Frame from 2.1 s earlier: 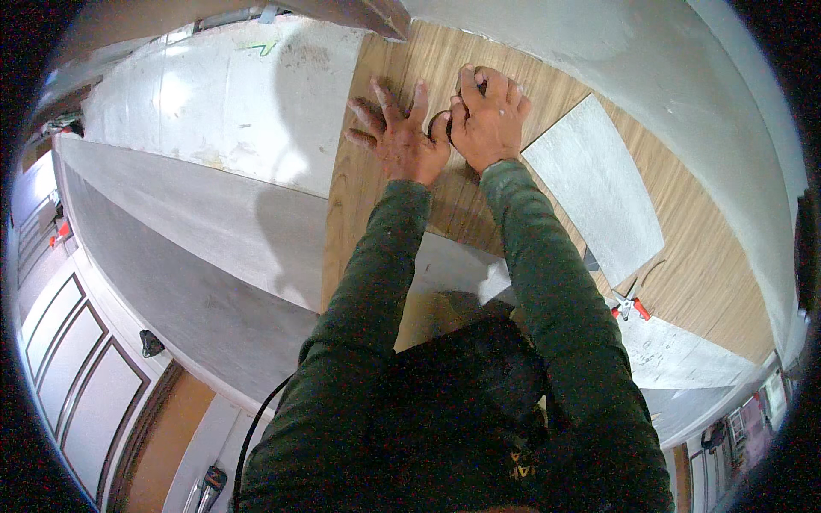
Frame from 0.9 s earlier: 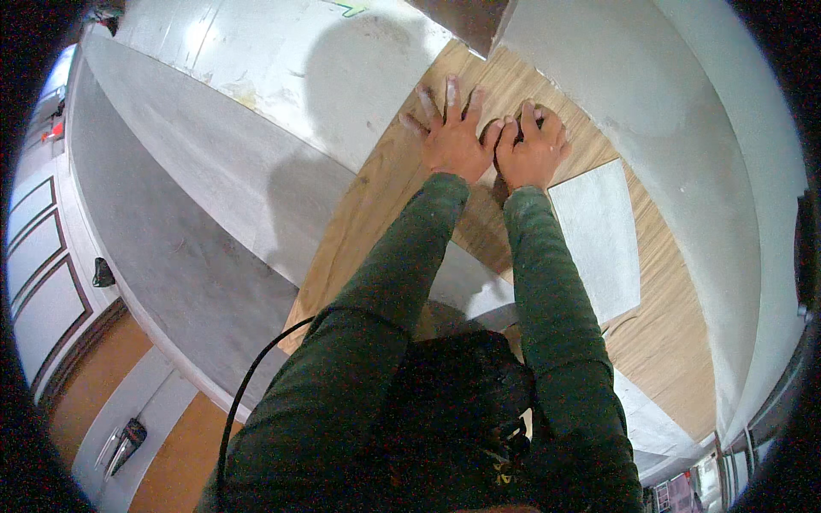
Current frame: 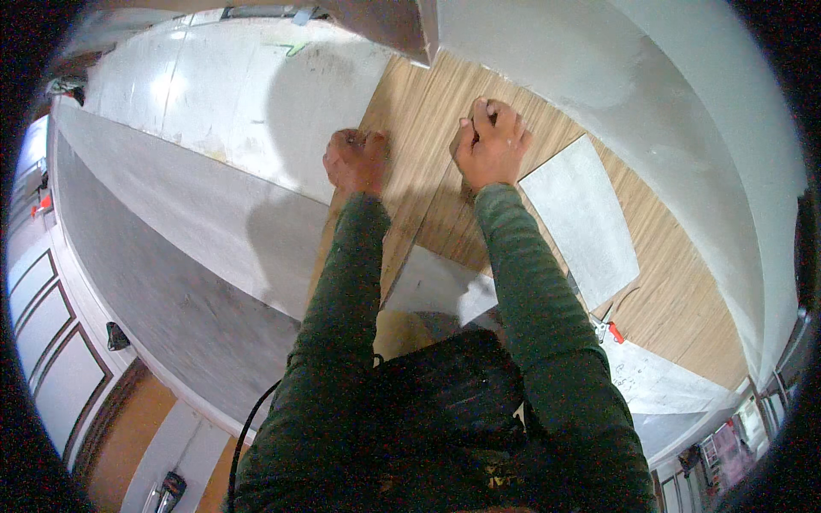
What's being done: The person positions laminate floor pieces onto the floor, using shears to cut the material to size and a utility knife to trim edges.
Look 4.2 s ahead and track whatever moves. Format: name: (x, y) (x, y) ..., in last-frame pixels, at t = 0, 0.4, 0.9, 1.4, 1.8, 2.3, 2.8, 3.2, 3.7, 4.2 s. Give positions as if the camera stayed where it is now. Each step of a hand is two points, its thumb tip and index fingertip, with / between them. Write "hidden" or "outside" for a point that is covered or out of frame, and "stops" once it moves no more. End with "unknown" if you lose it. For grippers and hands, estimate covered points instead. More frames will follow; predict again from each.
notched wood-grain laminate plank: (400, 173) (405, 187) (401, 189) (404, 179) (399, 179) (397, 179) (396, 185) (394, 202) (381, 251) (363, 337)
left hand: (381, 137)/(359, 140) (393, 131)/(362, 134) (395, 131)/(364, 136) (387, 132)/(360, 137) (383, 135)/(360, 139) (380, 137)/(356, 141) (378, 136)/(362, 146) (360, 166)/(353, 179) (314, 225)/(311, 237) (279, 310)/(291, 306)
right hand: (468, 127)/(480, 103) (474, 126)/(486, 105) (474, 125)/(485, 105) (471, 125)/(482, 105) (470, 127)/(482, 104) (470, 124)/(481, 105) (468, 126)/(481, 106) (472, 136)/(493, 111) (486, 200)/(510, 164) (518, 375)/(520, 335)

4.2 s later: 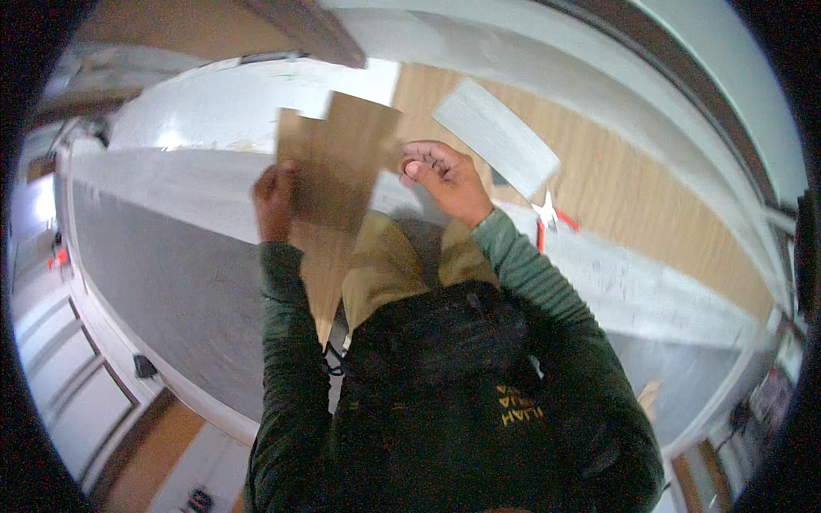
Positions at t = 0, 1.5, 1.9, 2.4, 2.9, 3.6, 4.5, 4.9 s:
notched wood-grain laminate plank: (333, 192) (323, 226) (320, 275) (365, 298) (365, 298) (359, 305) stops
red-handled shears: (549, 215) (544, 195) (493, 284) (507, 330) (497, 342) (496, 344) (496, 339) (497, 334)
left hand: (286, 166)/(293, 177) (301, 176)/(306, 180) (264, 225)/(280, 214) (323, 264)/(332, 252) (318, 265)/(327, 255) (308, 277)/(318, 264) (307, 284)/(320, 267) (308, 283)/(322, 272)
right hand: (411, 165)/(413, 152) (554, 229)/(522, 176) (500, 303)/(495, 246) (519, 349)/(517, 288) (510, 352)/(523, 289) (502, 357)/(523, 283) (501, 351)/(517, 283) (498, 349)/(515, 281)

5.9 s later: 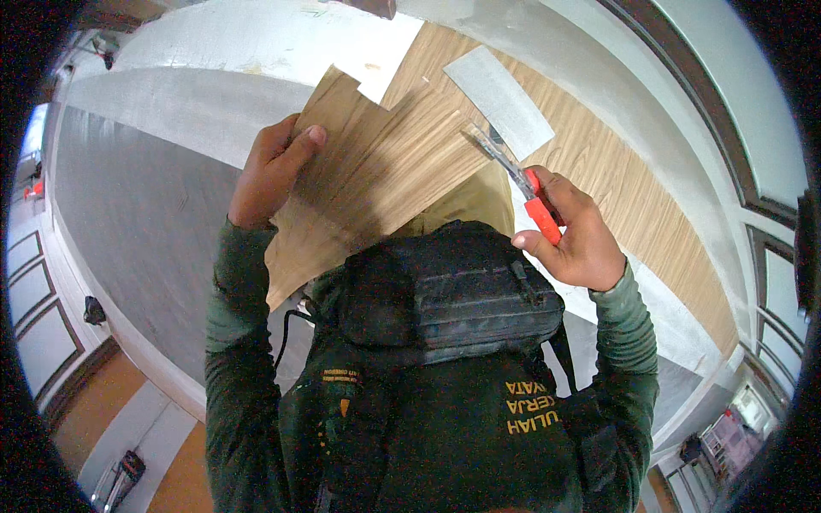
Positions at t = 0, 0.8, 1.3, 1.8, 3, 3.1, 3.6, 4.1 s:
right hand: (518, 239)/(531, 177) (518, 244)/(533, 179) (513, 238)/(531, 169) (511, 234)/(526, 173) (505, 222)/(521, 159) stops

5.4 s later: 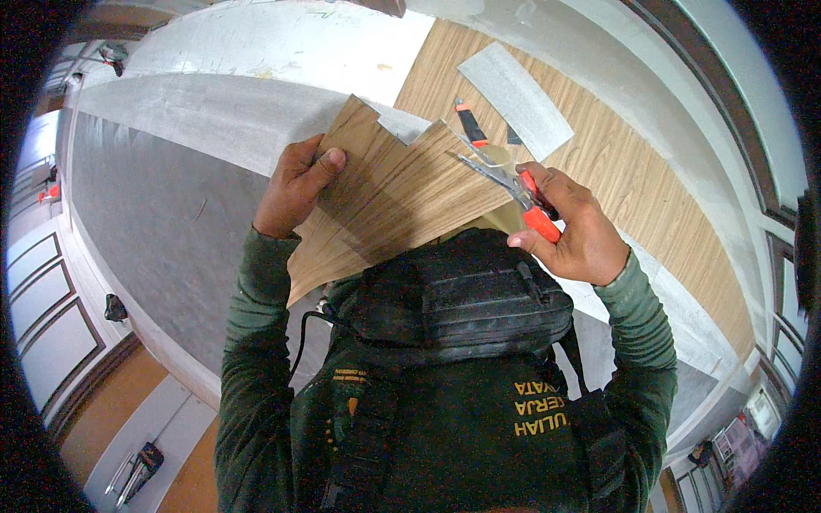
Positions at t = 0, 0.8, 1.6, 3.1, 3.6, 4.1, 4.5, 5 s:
red-handled shears: (518, 191) (517, 188) (511, 183) (503, 171) (500, 169) (503, 162) (527, 143) (535, 155)
left hand: (341, 151)/(348, 149) (340, 149)/(345, 148) (339, 150)/(343, 150) (345, 155)/(353, 156) (342, 158)/(346, 155) (355, 150)/(356, 155) (364, 145)/(370, 146) (378, 133)/(368, 144)
right hand: (513, 242)/(525, 174) (509, 231)/(525, 173) (504, 220)/(519, 172) (511, 208)/(513, 153) (511, 196)/(505, 145) (513, 193)/(507, 142) (511, 172)/(516, 127) (536, 201)/(523, 162)

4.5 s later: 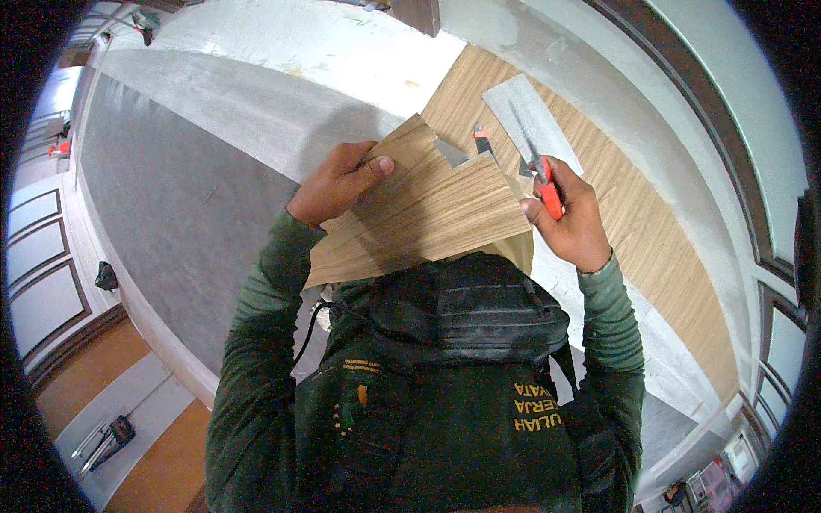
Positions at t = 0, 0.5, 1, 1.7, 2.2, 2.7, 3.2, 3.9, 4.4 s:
notched wood-grain laminate plank: (404, 214) (406, 207) (405, 212) (408, 210) (408, 212) (405, 211) (404, 208) (388, 131) (409, 107)
red-handled shears: (543, 180) (548, 192) (545, 190) (540, 189) (540, 189) (536, 187) (537, 185) (568, 210) (555, 206)
left hand: (391, 161)/(394, 161) (404, 151)/(391, 159) (419, 152)/(408, 156) (425, 151)/(411, 160) (425, 152)/(412, 157) (420, 153)/(412, 156) (422, 151)/(416, 156) (377, 85)/(366, 98) (401, 67)/(397, 82)
right hand: (524, 206)/(534, 164) (544, 235)/(535, 197) (548, 223)/(533, 206) (538, 224)/(534, 195) (532, 224)/(532, 198) (526, 220)/(526, 193) (523, 217)/(522, 200) (551, 227)/(552, 213) (545, 220)/(549, 213)

